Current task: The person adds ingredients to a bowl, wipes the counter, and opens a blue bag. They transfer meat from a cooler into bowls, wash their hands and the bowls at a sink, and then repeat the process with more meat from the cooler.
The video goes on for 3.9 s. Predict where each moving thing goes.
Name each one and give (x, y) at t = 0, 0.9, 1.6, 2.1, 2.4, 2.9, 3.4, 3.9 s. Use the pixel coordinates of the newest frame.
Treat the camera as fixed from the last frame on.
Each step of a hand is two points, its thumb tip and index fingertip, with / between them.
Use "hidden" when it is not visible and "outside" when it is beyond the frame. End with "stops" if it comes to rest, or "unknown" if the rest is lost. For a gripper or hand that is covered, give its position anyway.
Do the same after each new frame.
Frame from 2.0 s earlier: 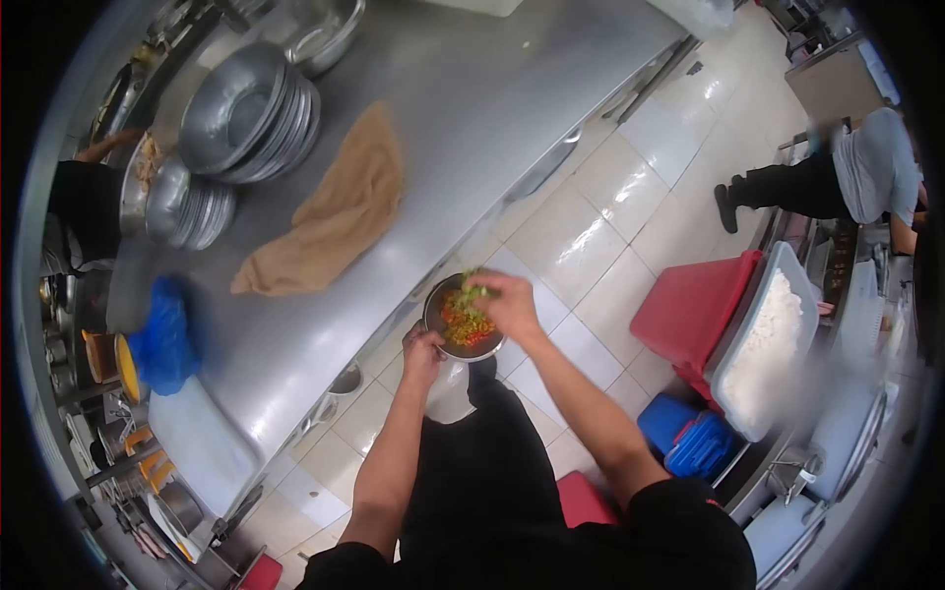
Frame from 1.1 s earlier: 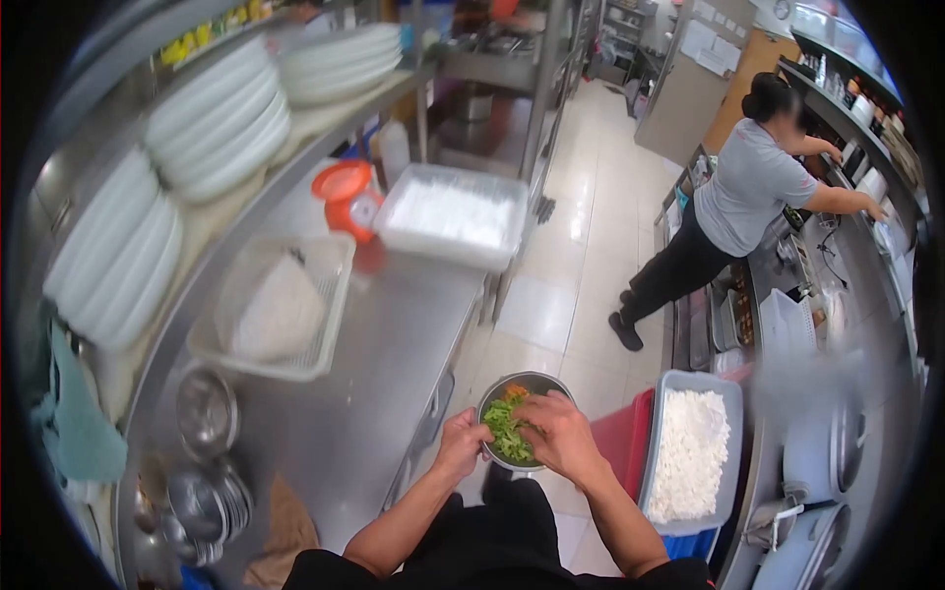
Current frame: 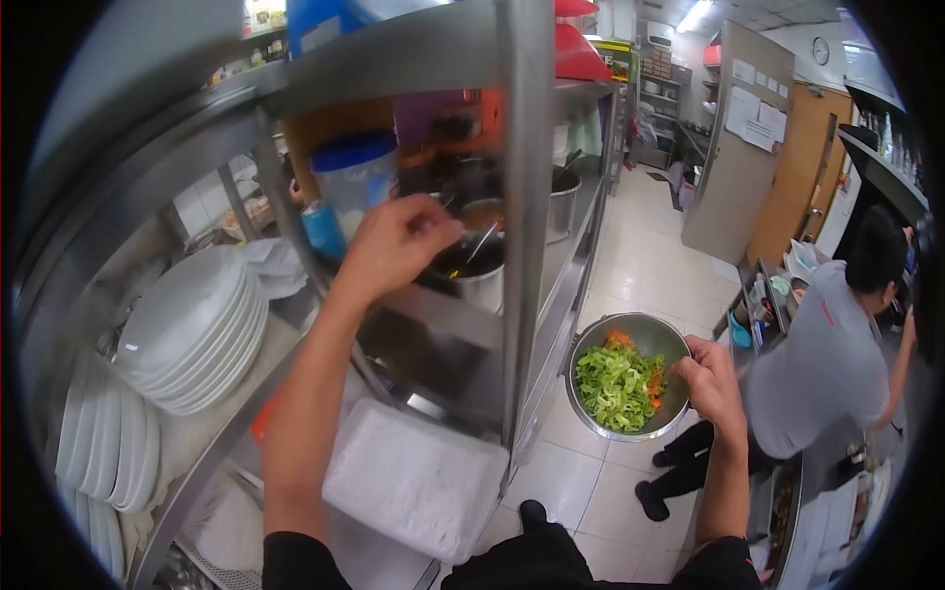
steel bowl of chopped vegetables: (631, 376) (581, 254) (586, 267) (590, 264) stops
metal spoon: hidden (462, 229) (478, 246) (507, 214) (520, 195) (476, 247) (483, 246) (559, 223)
handful of chopped greens: (616, 388) (583, 243) (589, 259) (594, 257) (591, 258) (583, 259) (583, 262) (592, 254)
left hand: (449, 219)/(442, 212) (441, 190)/(440, 190) (464, 226)/(462, 231) (470, 190)/(467, 192) (495, 175)/(489, 178) (458, 225)/(458, 231) (458, 225)/(456, 227) (537, 211)/(535, 209)
right hand: (682, 361)/(671, 360) (601, 262)/(599, 267) (599, 264)/(590, 266) (601, 258)/(593, 264) stops

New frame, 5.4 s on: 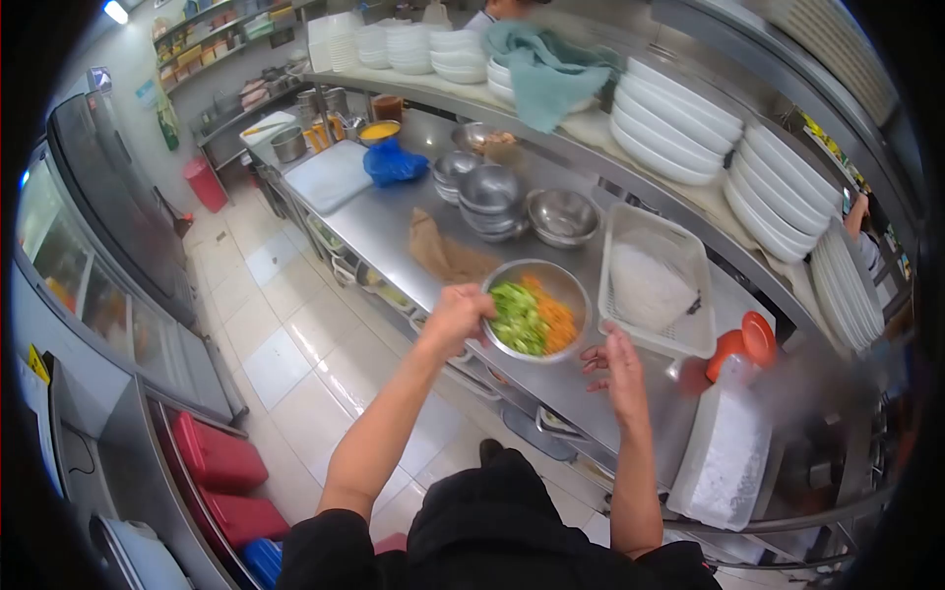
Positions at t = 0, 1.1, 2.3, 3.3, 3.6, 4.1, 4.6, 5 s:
steel bowl of chopped vegetables: (533, 310) (425, 159) (426, 133) stops
brown cloth: (443, 254) (414, 203) (421, 219) stops
blue plastic bag with food: (393, 162) (393, 162) (394, 163) (331, 132) (256, 142) (255, 127) (216, 136) (232, 125)
handful of chopped greens: (515, 317) hidden (438, 141) (438, 141) hidden hidden hidden hidden
left hand: (494, 303)/(491, 305) (434, 152)/(437, 154) (248, 288)/(248, 294) (247, 188)/(251, 196) (233, 131)/(253, 127) (228, 116)/(244, 110) (200, 130)/(212, 128) (218, 111)/(230, 109)
right hand: (610, 337)/(595, 335) (406, 235)/(415, 222) (364, 161)/(382, 141) (319, 106)/(320, 104) (250, 124)/(245, 120) (228, 112)/(243, 91) (219, 112)/(223, 111) (237, 101)/(237, 103)

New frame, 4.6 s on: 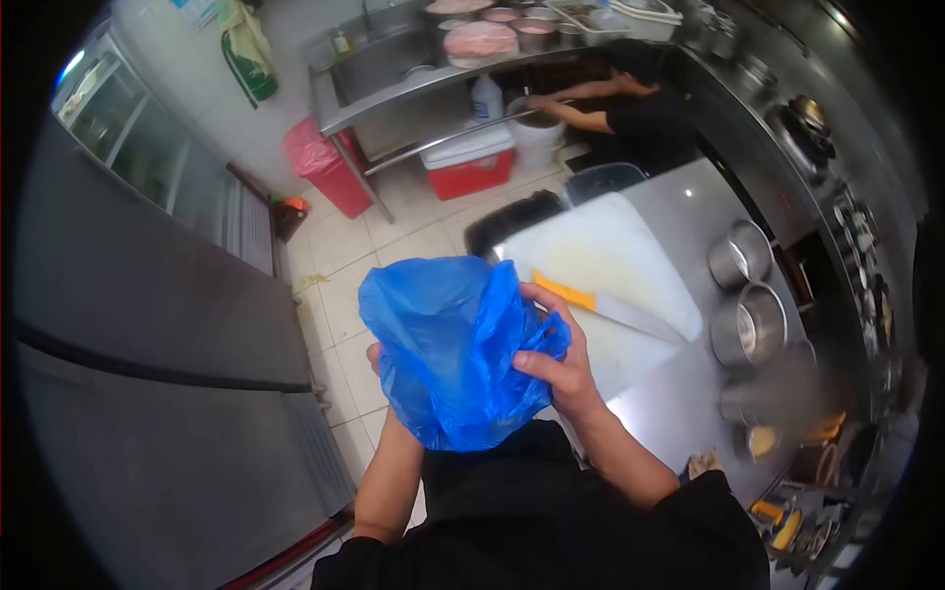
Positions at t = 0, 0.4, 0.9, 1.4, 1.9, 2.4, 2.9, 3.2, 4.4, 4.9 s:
blue plastic bag with food: (458, 351) (509, 273) (605, 270) (605, 274) (626, 258) (586, 334) (605, 473) (609, 511) hidden hidden
left hand: (375, 340)/(428, 298) (445, 178)/(503, 177) (579, 222)/(583, 217) (630, 193)/(632, 191) (668, 167)/(679, 182) (691, 338)/(670, 342) (675, 503)/(659, 501) (742, 546)/(726, 548) unknown
right hand: (524, 353)/(524, 292) (579, 209)/(568, 206) (668, 270)/(659, 269) (678, 279)/(651, 283) (667, 186)/(668, 195) (611, 350)/(682, 390) (635, 518)/(679, 511) (660, 546)/(679, 526) unknown

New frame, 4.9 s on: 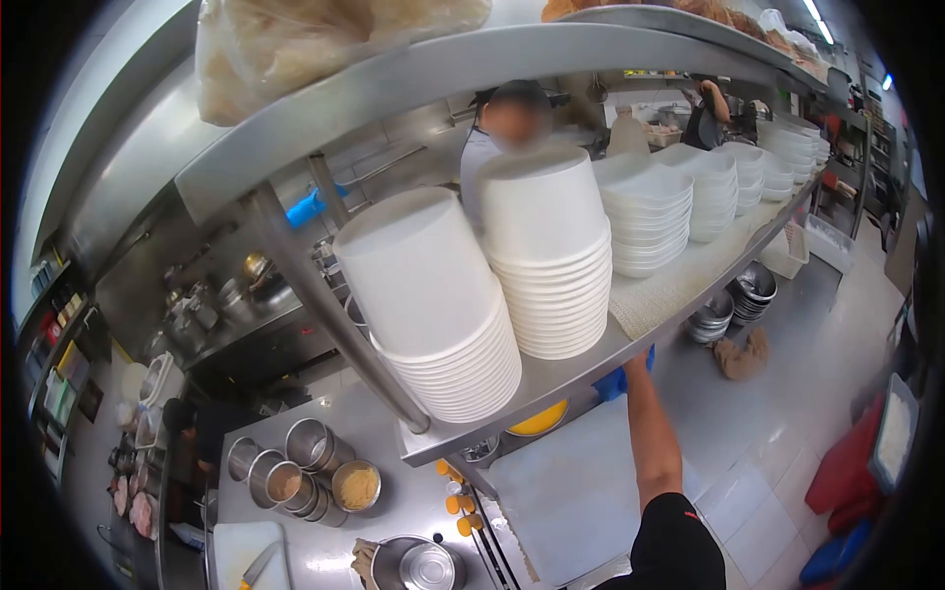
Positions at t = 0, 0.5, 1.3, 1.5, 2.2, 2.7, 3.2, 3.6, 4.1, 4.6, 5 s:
blue plastic bag with food: hidden (635, 378) outside outside (180, 545) (169, 544) (165, 546) (172, 547) stops

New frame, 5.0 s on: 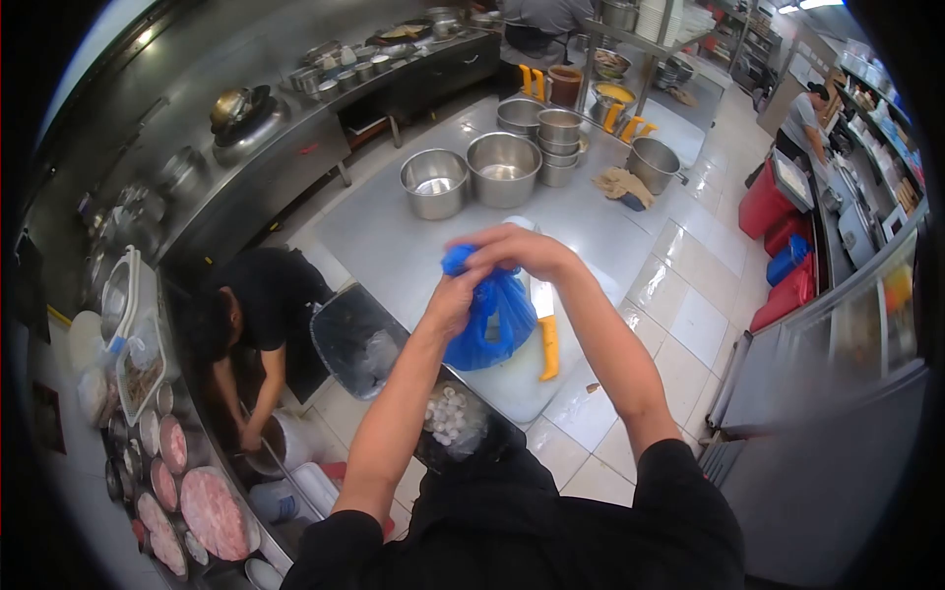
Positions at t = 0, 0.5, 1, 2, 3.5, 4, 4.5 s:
left hand: (489, 252)/(498, 252) (473, 254)/(474, 263) (477, 279)/(476, 270) (476, 323)/(461, 326) (488, 309)/(490, 302) (493, 302)/(496, 300) (465, 292)/(471, 294)
right hand: (473, 253)/(469, 257) (492, 248)/(495, 232) (498, 260)/(491, 266) (495, 283)/(502, 283) (484, 269)/(487, 279) (477, 264)/(483, 264) (501, 293)/(496, 290)

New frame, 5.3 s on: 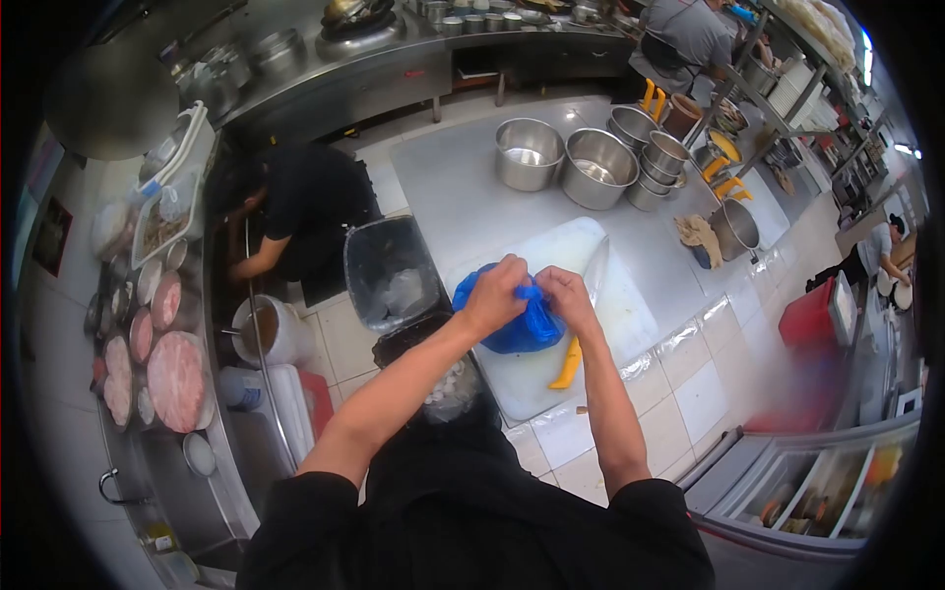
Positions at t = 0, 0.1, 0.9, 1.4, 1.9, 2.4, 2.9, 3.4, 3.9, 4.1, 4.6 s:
blue plastic bag with food: (511, 310) (512, 309) (491, 312) (370, 264) (114, 279) (73, 176) hidden hidden hidden hidden hidden
left hand: (529, 286)/(521, 277) (528, 286)/(518, 280) (484, 340)/(487, 310) (231, 363)/(237, 347) (131, 290)/(129, 274) (70, 190)/(74, 181) unknown
right hand: (536, 282)/(534, 283) (539, 278)/(534, 280) (522, 328)/(525, 297) (400, 260)/(402, 249) (111, 280)/(107, 264) (85, 181)/(77, 145) unknown

